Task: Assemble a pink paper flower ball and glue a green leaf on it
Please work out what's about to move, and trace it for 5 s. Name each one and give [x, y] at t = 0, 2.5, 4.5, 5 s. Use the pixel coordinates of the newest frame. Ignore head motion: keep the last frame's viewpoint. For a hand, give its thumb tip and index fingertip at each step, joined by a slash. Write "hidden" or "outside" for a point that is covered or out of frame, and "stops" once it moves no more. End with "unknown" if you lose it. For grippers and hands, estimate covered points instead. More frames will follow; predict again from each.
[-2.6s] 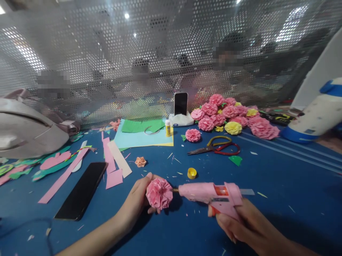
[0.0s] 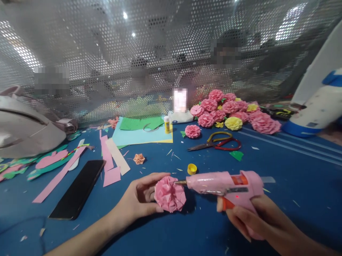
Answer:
pink paper flower ball: [170, 194] [165, 186] [166, 189] [168, 192]
pink hot glue gun: [230, 187] [234, 202] [235, 215] [238, 217]
left hand: [165, 211]/[169, 176] [161, 193]/[161, 175] [159, 192]/[161, 177] [164, 197]/[166, 180]
right hand: [230, 204]/[230, 227] [235, 218]/[221, 210] [230, 233]/[220, 214] [232, 239]/[224, 229]

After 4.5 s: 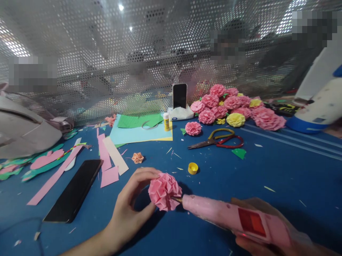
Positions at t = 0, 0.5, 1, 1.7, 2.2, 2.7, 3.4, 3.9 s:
pink paper flower ball: [165, 192] [168, 195] [167, 194] [172, 197] [173, 197] [166, 185] [161, 181] [161, 182]
pink hot glue gun: [240, 220] [242, 221] [239, 216] [241, 214] [240, 212] [238, 203] [235, 193] [234, 190]
left hand: [158, 195]/[160, 180] [163, 200]/[165, 182] [162, 199]/[164, 182] [167, 210]/[168, 180] [169, 213]/[170, 182] [163, 198]/[161, 174] [156, 192]/[155, 171] [156, 193]/[154, 172]
right hand: [234, 239]/[223, 218] [237, 246]/[228, 234] [234, 238]/[228, 231] [243, 232]/[239, 226] [236, 228]/[232, 210] unknown

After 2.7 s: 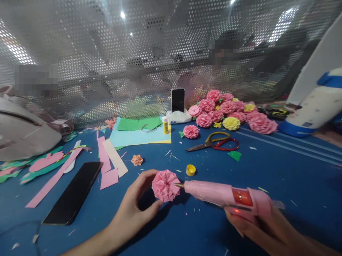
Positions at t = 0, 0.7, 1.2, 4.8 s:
pink paper flower ball: [166, 186] [161, 182] [160, 182] [154, 184]
pink hot glue gun: [232, 202] [231, 197] [230, 194] hidden
left hand: [163, 198]/[161, 175] [156, 192]/[155, 171] [156, 193]/[154, 173] [149, 195]/[145, 173]

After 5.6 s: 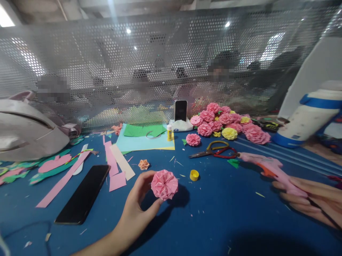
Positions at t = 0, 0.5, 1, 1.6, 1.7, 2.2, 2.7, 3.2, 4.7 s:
pink paper flower ball: [165, 185] [165, 186] [188, 236] [181, 227] [177, 217] [166, 191] stops
small peach paper flower: [144, 164] [144, 164] [144, 164] [141, 165] [141, 167] [179, 173] [173, 201] [172, 194] [174, 189]
left hand: [160, 196]/[157, 176] [162, 195]/[159, 176] [176, 243]/[187, 216] [172, 237]/[176, 210] [169, 228]/[172, 201] [164, 204]/[161, 182] [165, 207]/[162, 185] [167, 206]/[162, 182] [166, 204]/[163, 179]

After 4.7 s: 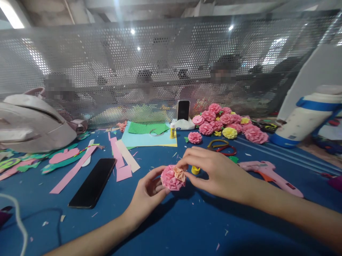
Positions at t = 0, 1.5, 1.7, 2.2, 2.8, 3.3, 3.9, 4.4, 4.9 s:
pink paper flower ball: [173, 178] [172, 177] [173, 178] [174, 179] [174, 180] [176, 183] [177, 187] [179, 190] [182, 193]
small peach paper flower: [180, 175] [179, 174] [180, 174] [182, 173] [181, 175] [182, 180] [183, 188] [188, 191] [193, 195]
left hand: [172, 188]/[169, 169] [172, 188]/[168, 167] [172, 189]/[168, 167] [173, 189]/[171, 168] [173, 189]/[172, 168] [175, 196]/[173, 171] [177, 200]/[175, 174] [178, 201]/[176, 175] [179, 205]/[178, 177]
right hand: [185, 172]/[178, 173] [185, 173]/[184, 175] [185, 174]/[187, 175] [187, 172]/[186, 176] [188, 176]/[187, 180] [188, 179]/[191, 185] [185, 190]/[186, 192] [188, 190]/[192, 196] [191, 189]/[194, 190]

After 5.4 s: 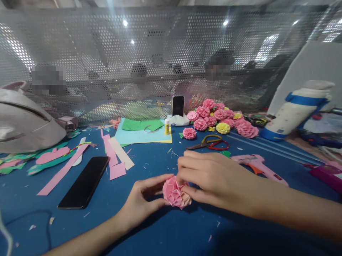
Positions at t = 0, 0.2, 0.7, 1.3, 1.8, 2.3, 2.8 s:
pink paper flower ball: [176, 192] [176, 191] [173, 185] [165, 182] [164, 182] [166, 184] [169, 182]
small peach paper flower: [185, 197] [185, 197] [180, 186] [168, 186] [170, 189] [172, 191] [170, 180]
left hand: [174, 203]/[173, 176] [174, 202]/[173, 176] [170, 197]/[167, 173] [163, 192]/[159, 170] [161, 191]/[159, 172] [161, 193]/[162, 174] [167, 191]/[171, 171]
right hand: [184, 186]/[190, 188] [184, 187]/[192, 190] [192, 168]/[187, 169] [175, 180]/[173, 174] [175, 180]/[175, 180] [176, 176]/[177, 180] [182, 167]/[183, 169]

